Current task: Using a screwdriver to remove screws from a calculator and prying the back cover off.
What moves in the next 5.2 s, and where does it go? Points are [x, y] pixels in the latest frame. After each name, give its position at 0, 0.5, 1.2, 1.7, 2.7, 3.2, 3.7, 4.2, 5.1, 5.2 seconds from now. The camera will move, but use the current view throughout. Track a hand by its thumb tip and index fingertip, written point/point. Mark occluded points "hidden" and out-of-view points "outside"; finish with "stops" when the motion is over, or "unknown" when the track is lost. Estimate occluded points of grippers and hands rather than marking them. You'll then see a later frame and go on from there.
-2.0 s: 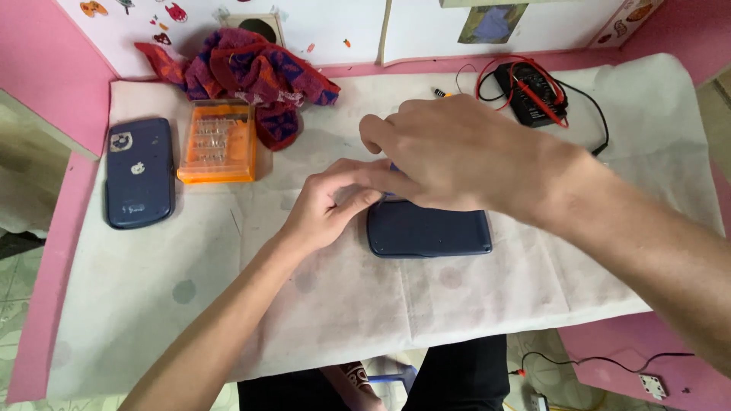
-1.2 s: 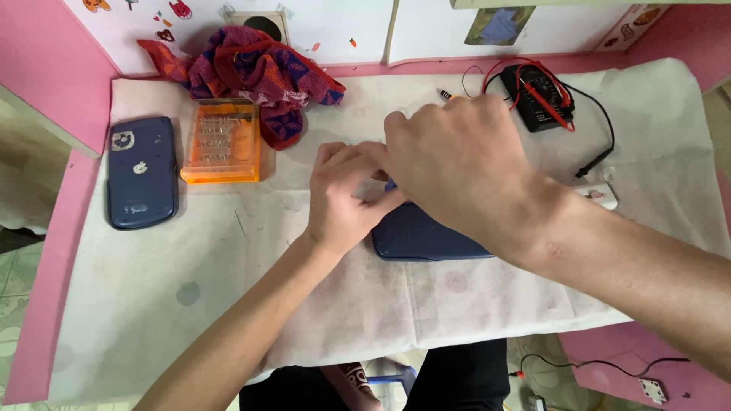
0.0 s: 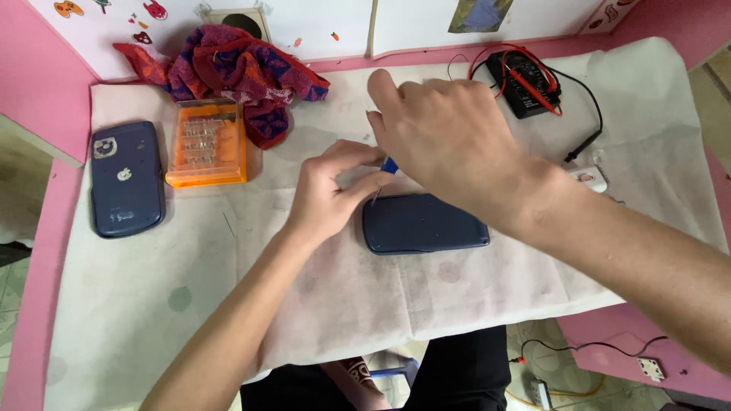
blue screwdriver with grey cap: [391, 166] [391, 150] [381, 180] [378, 176] [379, 176] [379, 166] [369, 150] [388, 145] [390, 150] [389, 152]
left hand: [390, 176]/[387, 156] [395, 180]/[385, 162] [389, 194]/[383, 162] [401, 193]/[376, 171] [400, 193]/[389, 173] [389, 188]/[376, 168] [390, 185]/[369, 143] [391, 177]/[380, 160] [396, 182]/[380, 159] [394, 185]/[380, 148]
right hand: [378, 114]/[402, 104] [370, 152]/[374, 127] [359, 140]/[379, 135] [350, 144]/[431, 148] [371, 165]/[408, 147] [385, 175]/[362, 160] [355, 160]/[375, 117] [388, 138]/[388, 109] [376, 136]/[399, 117] [378, 142]/[394, 119]

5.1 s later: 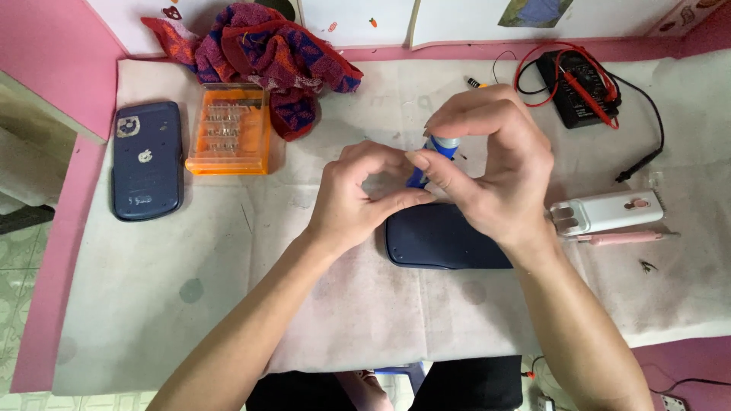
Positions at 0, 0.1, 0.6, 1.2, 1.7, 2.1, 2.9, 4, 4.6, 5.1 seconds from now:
left hand: [428, 197]/[413, 169] [426, 201]/[414, 158] [426, 190]/[416, 172] [428, 191]/[416, 172] [430, 197]/[420, 177] [424, 189]/[428, 176] [431, 195]/[409, 176] [428, 196]/[419, 173] [417, 190]/[418, 173] [421, 185]/[416, 167]
right hand: [414, 150]/[445, 131] [416, 157]/[438, 133] [418, 172]/[410, 126] [418, 169]/[427, 133] [430, 172]/[423, 144] [461, 151]/[443, 137] [419, 151]/[430, 135] [409, 151]/[445, 129] [426, 157]/[430, 124] [415, 159]/[439, 126]

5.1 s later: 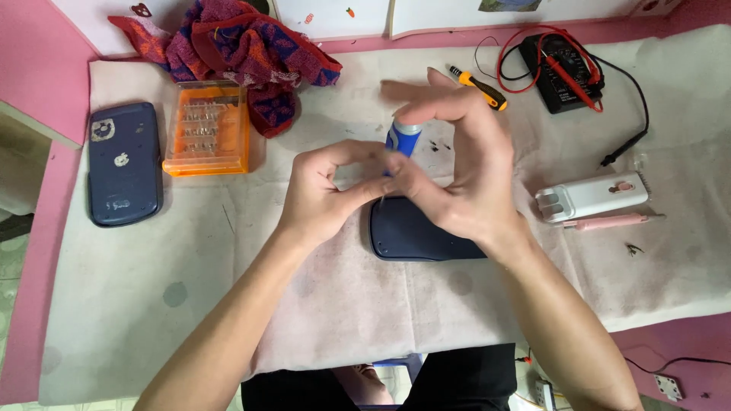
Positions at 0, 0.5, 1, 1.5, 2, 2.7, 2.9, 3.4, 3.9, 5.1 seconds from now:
left hand: [400, 180]/[395, 162] [394, 179]/[392, 156] [401, 186]/[398, 154] [394, 180]/[394, 148] [402, 182]/[386, 155] [388, 172]/[393, 155] [394, 177]/[394, 167] [387, 170]/[390, 163] [396, 182]/[399, 161] [397, 189]/[394, 152]
right hand: [387, 155]/[408, 120] [369, 160]/[403, 121] [384, 138]/[401, 105] [389, 140]/[397, 110] [386, 150]/[412, 114] [402, 151]/[413, 118] [398, 158]/[412, 123] [393, 149]/[407, 119] [382, 161]/[410, 126] [389, 155]/[418, 100]

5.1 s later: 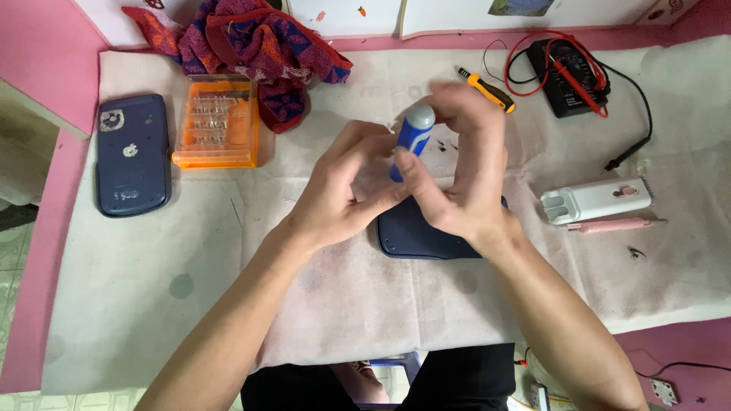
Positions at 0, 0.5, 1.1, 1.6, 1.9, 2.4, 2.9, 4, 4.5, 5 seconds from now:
blue screwdriver with grey cap: [410, 145] [423, 141] [425, 141] [441, 129] [531, 87] [518, 91] [487, 98] [472, 108] [474, 106] [496, 82]
left hand: [409, 185]/[406, 149] [411, 182]/[410, 145] [397, 172]/[406, 158] [404, 189]/[401, 156] [385, 208]/[387, 205] [387, 212]/[385, 210] [388, 207]/[381, 209] [379, 209]/[380, 205] [382, 202]/[375, 205] [402, 184]/[400, 189]
right hand: [405, 151]/[435, 97] [415, 134]/[442, 72] [406, 138]/[426, 79] [420, 127]/[462, 88] [548, 56]/[556, 25] [515, 68]/[519, 36] [471, 77]/[477, 53] [453, 90]/[453, 65] [452, 87]/[454, 65] [490, 74]/[490, 51]

